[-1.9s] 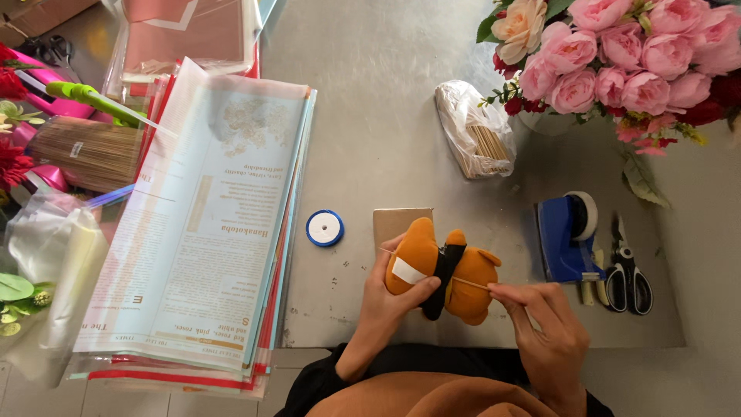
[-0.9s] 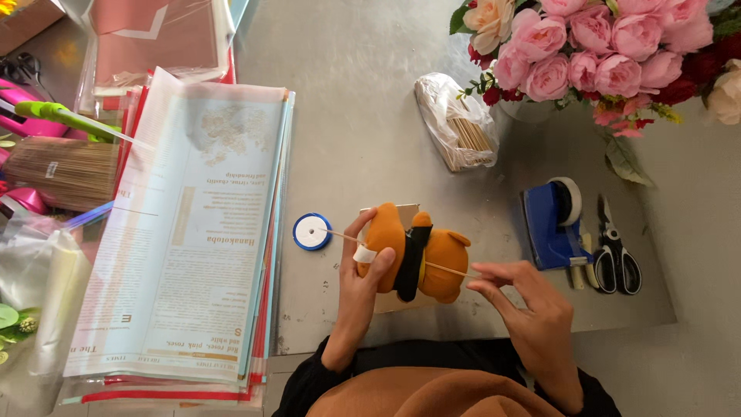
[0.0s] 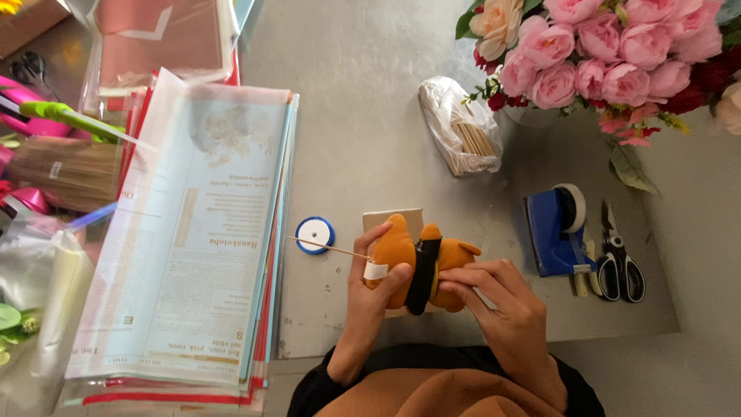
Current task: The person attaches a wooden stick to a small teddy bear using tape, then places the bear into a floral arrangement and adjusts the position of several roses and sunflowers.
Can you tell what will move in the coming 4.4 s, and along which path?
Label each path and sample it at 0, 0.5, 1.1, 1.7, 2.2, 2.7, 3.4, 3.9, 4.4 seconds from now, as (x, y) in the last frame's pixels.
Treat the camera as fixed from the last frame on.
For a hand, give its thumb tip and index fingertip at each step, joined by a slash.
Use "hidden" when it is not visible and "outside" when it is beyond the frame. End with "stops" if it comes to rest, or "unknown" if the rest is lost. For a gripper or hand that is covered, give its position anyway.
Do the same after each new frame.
orange teddy bear with black gown: (421, 266) (413, 262) (409, 251) (374, 266) (370, 258) (378, 254) stops
thin wooden skewer: (370, 258) (361, 248) (358, 241) (329, 252) (328, 251) (337, 247) stops
left hand: (408, 267)/(391, 230) (388, 250)/(382, 221) (391, 247)/(375, 218) (363, 260)/(332, 233) (371, 262)/(328, 238) (381, 260)/(338, 232) stops
right hand: (449, 287)/(445, 275) (450, 274)/(446, 270) (437, 262)/(435, 257) (461, 152)/(473, 147) (480, 147)/(479, 152) (482, 140)/(485, 140) (484, 146)/(488, 150) (482, 143)/(484, 142) (474, 138)/(478, 143)

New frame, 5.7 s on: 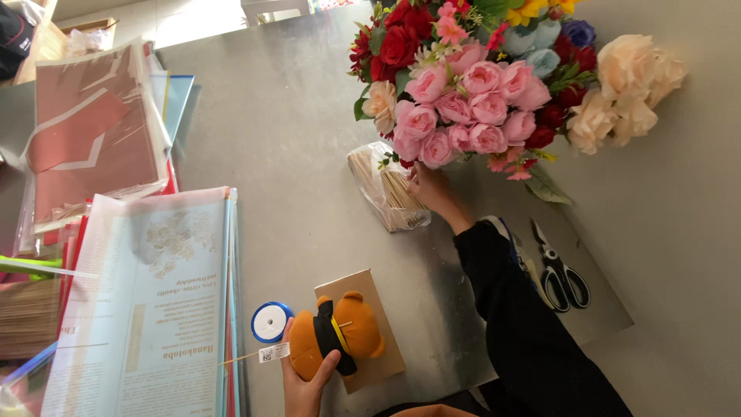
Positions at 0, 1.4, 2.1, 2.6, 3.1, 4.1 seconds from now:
orange teddy bear with black gown: (333, 336) (312, 328) (344, 331) (344, 339) stops
thin wooden skewer: (285, 344) (267, 333) (300, 325) (295, 335) stops
thin wooden skewer: hidden hidden hidden (451, 251) (449, 245) (447, 235)
left hand: (335, 347)/(288, 321) (300, 345)/(280, 330) (333, 346)/(308, 329) (404, 268)/(382, 217) (418, 235)/(431, 238) (409, 367)/(420, 347)
right hand: (411, 187)/(412, 174) (508, 318)/(496, 311) (471, 299)/(463, 299) (462, 281)/(446, 278) (567, 305)/(558, 288) (449, 248)/(452, 262)

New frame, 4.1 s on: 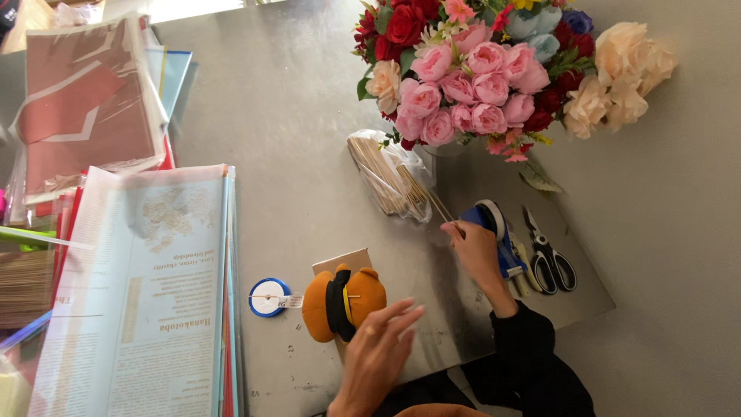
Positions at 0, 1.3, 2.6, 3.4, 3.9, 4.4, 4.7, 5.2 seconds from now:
orange teddy bear with black gown: (343, 303) (328, 308) (337, 300) (340, 306) (338, 316) (345, 317) (353, 314) (352, 311)
thin wooden skewer: (301, 297) (284, 307) (286, 288) (290, 294) (331, 270) stops
thin wooden skewer: (443, 214) hidden (429, 337) (419, 339) (413, 347) (414, 371) (414, 369) (416, 365)
left hand: (407, 329)/(419, 309) (351, 323)/(290, 312) (342, 315)/(308, 301) (347, 317)/(307, 301) (358, 341)/(327, 303) (366, 333)/(367, 323) (373, 339)/(373, 325) (377, 332)/(364, 320)
right hand: (445, 226)/(447, 240) (362, 310)/(378, 282) (417, 333)/(384, 316) (408, 338)/(379, 317) (405, 349)/(396, 339) (395, 358)/(394, 357) (396, 352)/(398, 355) (396, 347)/(400, 350)

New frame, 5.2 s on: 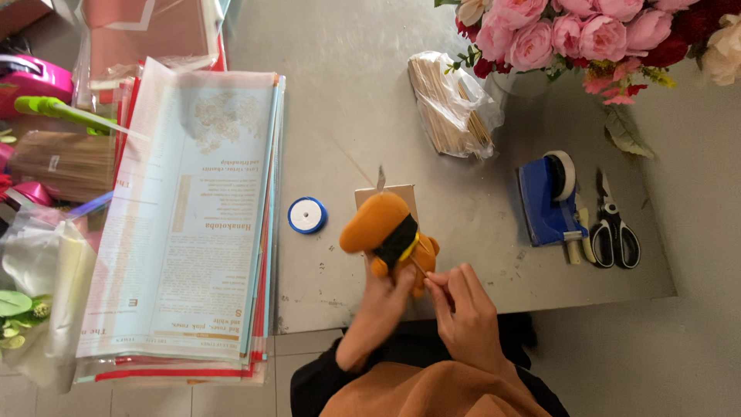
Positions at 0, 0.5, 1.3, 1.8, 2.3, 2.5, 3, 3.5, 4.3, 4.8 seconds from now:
orange teddy bear with black gown: (390, 239) (390, 247) (388, 238) (382, 231) (391, 230) (393, 231) (406, 223) (409, 236) (419, 240) (423, 236)
thin wooden skewer: (374, 188) (372, 204) (371, 193) (370, 182) (385, 180) (383, 183) (386, 192) (389, 201) stops
thin wooden skewer: (447, 303) (446, 303) (442, 303) (446, 289) (437, 292) (437, 293) (465, 278) (461, 287) (473, 296) (489, 297)
left hand: (411, 266)/(399, 252) (404, 266)/(411, 274) (404, 264)/(406, 273) (405, 256)/(387, 235) (403, 262)/(403, 268) (407, 267)/(411, 273) (426, 249)/(374, 217) (401, 248)/(386, 211) (406, 245)/(398, 222) (406, 244)/(396, 220)
right hand: (429, 282)/(433, 286) (425, 283)/(423, 285) (419, 282)/(418, 288) (427, 273)/(425, 269) (420, 267)/(420, 266) (419, 267)/(418, 267) (442, 254)/(442, 250) (423, 263)/(422, 261) (440, 272)/(442, 272) (460, 277)/(463, 278)

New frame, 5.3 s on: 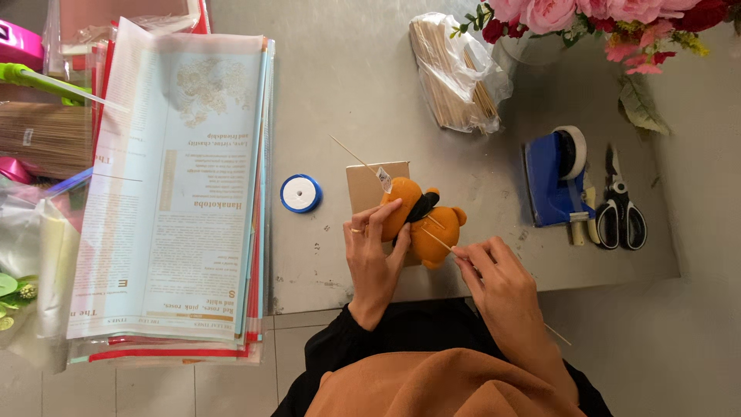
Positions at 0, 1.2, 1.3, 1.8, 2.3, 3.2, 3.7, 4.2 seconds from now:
orange teddy bear with black gown: (420, 220) (417, 219) (412, 214) (418, 234) (420, 224) (439, 243) (423, 247) (435, 243)
thin wooden skewer: (388, 182) (384, 185) (375, 191) (373, 209) (373, 201) (396, 203) (389, 202) (398, 204)
thin wooden skewer: (496, 285) (473, 267) (471, 268) (481, 274) (478, 259) (472, 277) (469, 279) (480, 270)
left hand: (406, 225)/(398, 202) (409, 230)/(377, 197) (409, 234)/(375, 206) (415, 256)/(393, 253) (417, 259)/(394, 237) (423, 266)/(407, 249) (420, 271)/(393, 245) (432, 274)/(416, 255)
right hand: (458, 259)/(458, 257) (438, 242)/(441, 242) (435, 247)/(437, 247) (437, 264)/(436, 259) (440, 256)/(437, 247) (457, 270)/(464, 268) (460, 273)/(467, 275) (469, 267)/(477, 271)

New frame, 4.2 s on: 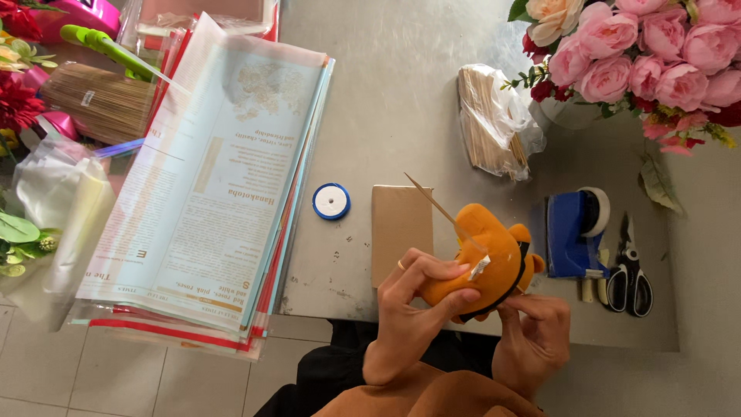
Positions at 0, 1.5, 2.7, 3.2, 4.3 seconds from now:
orange teddy bear with black gown: (484, 264) (463, 267) (446, 253) (464, 278) (449, 258)
thin wooden skewer: (454, 222) (445, 237) (401, 209) (410, 243) (396, 234)
thin wooden skewer: (509, 301) (496, 294) (459, 277) (418, 278) (408, 266)
left hand: (476, 292)/(463, 272) (456, 294)/(444, 286) (409, 259)/(396, 231) (456, 286)/(431, 211) (428, 253)/(409, 202)
right hand: (498, 296)/(506, 302) (489, 303)/(492, 297) (491, 297)/(499, 290) (468, 306)/(471, 299) (499, 292)/(496, 285)

